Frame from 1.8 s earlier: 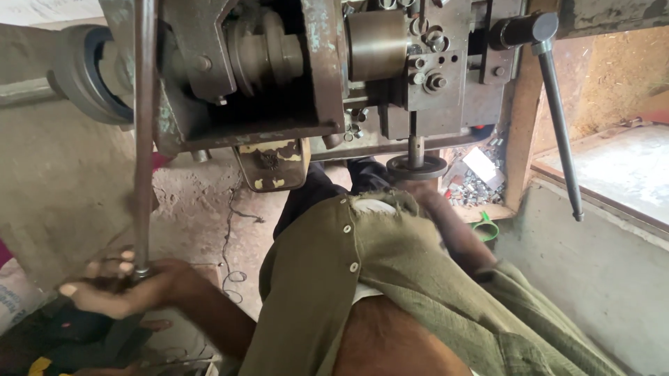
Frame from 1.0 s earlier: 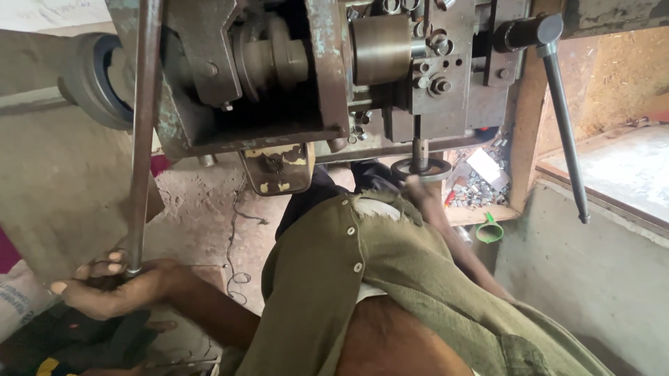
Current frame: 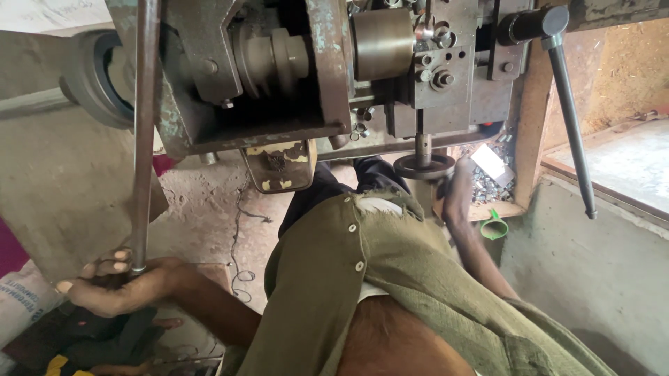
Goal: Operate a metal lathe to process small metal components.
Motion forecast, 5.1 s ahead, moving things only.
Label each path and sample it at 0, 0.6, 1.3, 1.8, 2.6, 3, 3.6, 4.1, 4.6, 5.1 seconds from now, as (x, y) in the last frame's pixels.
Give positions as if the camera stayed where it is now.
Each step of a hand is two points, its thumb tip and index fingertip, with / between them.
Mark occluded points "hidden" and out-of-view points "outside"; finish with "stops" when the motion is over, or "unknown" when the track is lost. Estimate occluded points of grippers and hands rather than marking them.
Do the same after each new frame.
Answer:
right hand: (468, 161)/(435, 166) (390, 194)/(388, 177) (422, 170)/(417, 161) (473, 157)/(439, 159) (420, 164)/(416, 164) (433, 188)/(424, 192) (408, 189)/(411, 166) (441, 159)/(424, 169) (471, 152)/(438, 156) (396, 170)/(399, 168)

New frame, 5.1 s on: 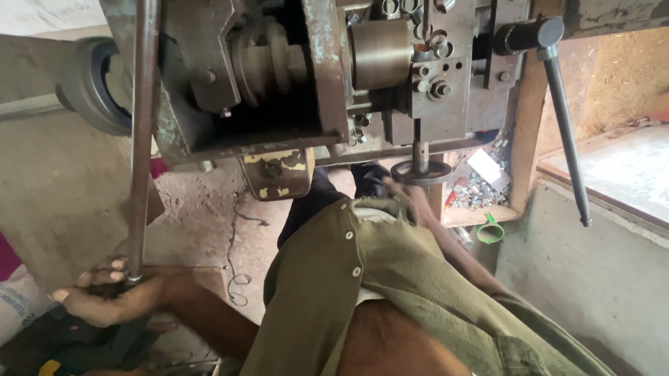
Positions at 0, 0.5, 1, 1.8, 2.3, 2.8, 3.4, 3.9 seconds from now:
left hand: (108, 269)/(66, 291) (133, 263)/(90, 300) (107, 264)/(62, 292) (106, 270)/(70, 288) (117, 264)/(71, 292) (117, 266)/(78, 294) (111, 261)/(62, 290) (111, 262)/(74, 287)
right hand: (395, 176)/(398, 173) (398, 185)/(398, 178) (430, 187)/(420, 183) (472, 159)/(441, 165) (471, 161)/(438, 173) (438, 188)/(431, 187) (393, 189)/(392, 183) (425, 173)/(415, 175)

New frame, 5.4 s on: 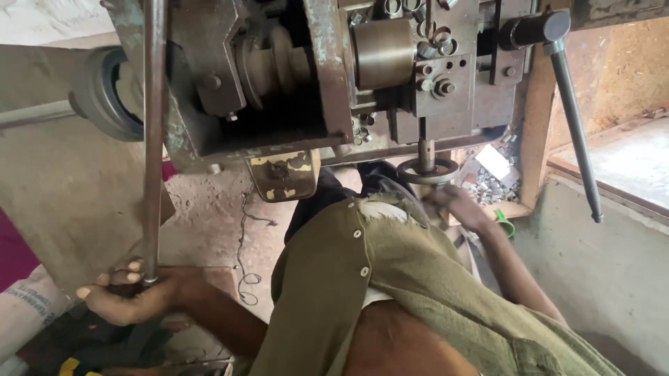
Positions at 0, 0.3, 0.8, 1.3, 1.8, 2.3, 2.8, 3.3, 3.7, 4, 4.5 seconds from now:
left hand: (125, 264)/(91, 293) (152, 264)/(108, 298) (126, 265)/(87, 291) (129, 262)/(86, 289) (130, 267)/(86, 290) (128, 262)/(87, 289) (146, 263)/(110, 294) (122, 271)/(80, 285) (121, 276)/(79, 288) (124, 276)/(82, 289) (128, 279)/(90, 294)
right hand: (435, 189)/(430, 191) (422, 174)/(411, 170) (439, 175)/(434, 169) (480, 158)/(448, 161) (478, 153)/(441, 157) (407, 178)/(406, 170) (425, 174)/(408, 169) (441, 171)/(436, 162) (470, 161)/(445, 161) (484, 157)/(455, 163) (489, 155)/(449, 159)

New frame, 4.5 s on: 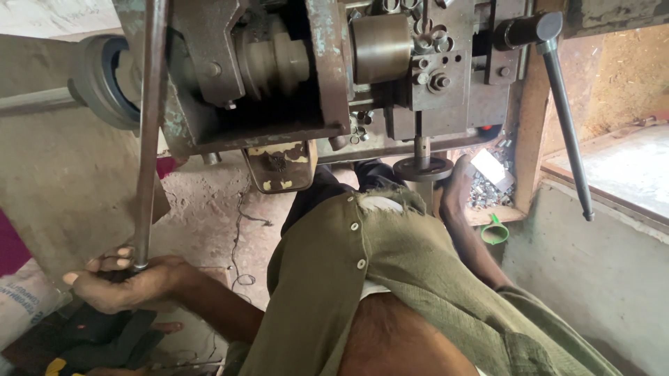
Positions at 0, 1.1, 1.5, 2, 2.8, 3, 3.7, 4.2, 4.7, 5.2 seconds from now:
left hand: (113, 263)/(73, 275) (118, 249)/(75, 272) (113, 252)/(73, 275) (113, 258)/(74, 277) (122, 251)/(83, 273) (122, 250)/(85, 277) (112, 255)/(76, 275) (120, 253)/(76, 279) (110, 256)/(73, 275) (122, 251)/(84, 274)
right hand: (476, 157)/(439, 162) (403, 190)/(403, 185) (404, 189)/(406, 177) (472, 161)/(451, 162) (428, 183)/(424, 181) (419, 199)/(412, 186) (435, 175)/(431, 165) (469, 165)/(442, 176) (474, 162)/(440, 169) (436, 173)/(419, 184)

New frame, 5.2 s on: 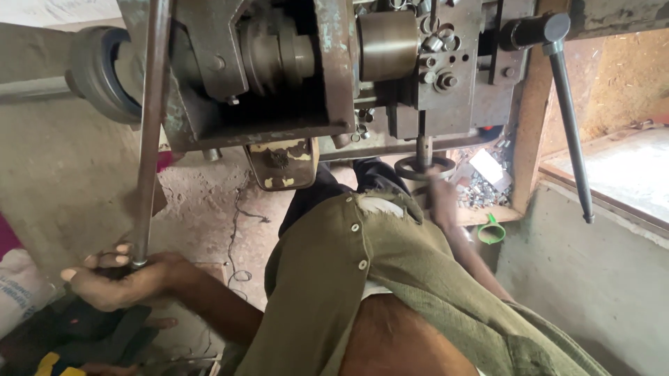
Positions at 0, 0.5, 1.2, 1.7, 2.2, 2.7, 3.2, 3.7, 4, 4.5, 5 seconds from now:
left hand: (116, 250)/(77, 274) (116, 252)/(76, 275) (110, 252)/(66, 276) (114, 252)/(65, 276) (116, 253)/(67, 279) (114, 253)/(74, 276) (125, 259)/(93, 282) (100, 267)/(61, 276) (112, 253)/(59, 276) (116, 253)/(63, 279) (114, 262)/(72, 279)
right hand: (435, 168)/(418, 179) (399, 191)/(394, 184) (424, 175)/(420, 163) (470, 158)/(441, 164) (473, 155)/(439, 160) (405, 171)/(405, 168) (417, 169)/(412, 157) (424, 171)/(419, 161) (451, 160)/(424, 164) (474, 154)/(440, 161) (406, 178)/(405, 172)

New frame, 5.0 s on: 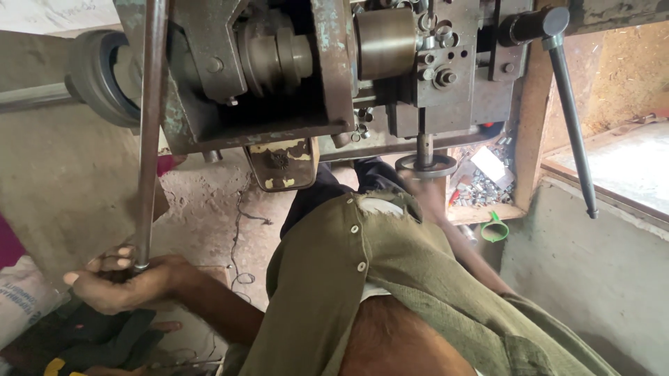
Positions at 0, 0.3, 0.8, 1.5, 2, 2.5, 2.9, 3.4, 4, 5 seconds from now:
left hand: (114, 257)/(72, 274) (120, 249)/(76, 273) (108, 252)/(66, 278) (115, 253)/(59, 277) (108, 249)/(65, 272) (112, 251)/(72, 273) (120, 249)/(81, 271) (107, 250)/(67, 275) (117, 251)/(63, 277) (115, 249)/(73, 273)
right hand: (406, 175)/(406, 170) (442, 171)/(431, 169) (406, 183)/(403, 169) (462, 156)/(435, 154) (476, 151)/(440, 159) (415, 169)/(418, 170) (432, 188)/(420, 189) (402, 205)/(404, 174) (470, 158)/(442, 161) (397, 169)/(399, 169)

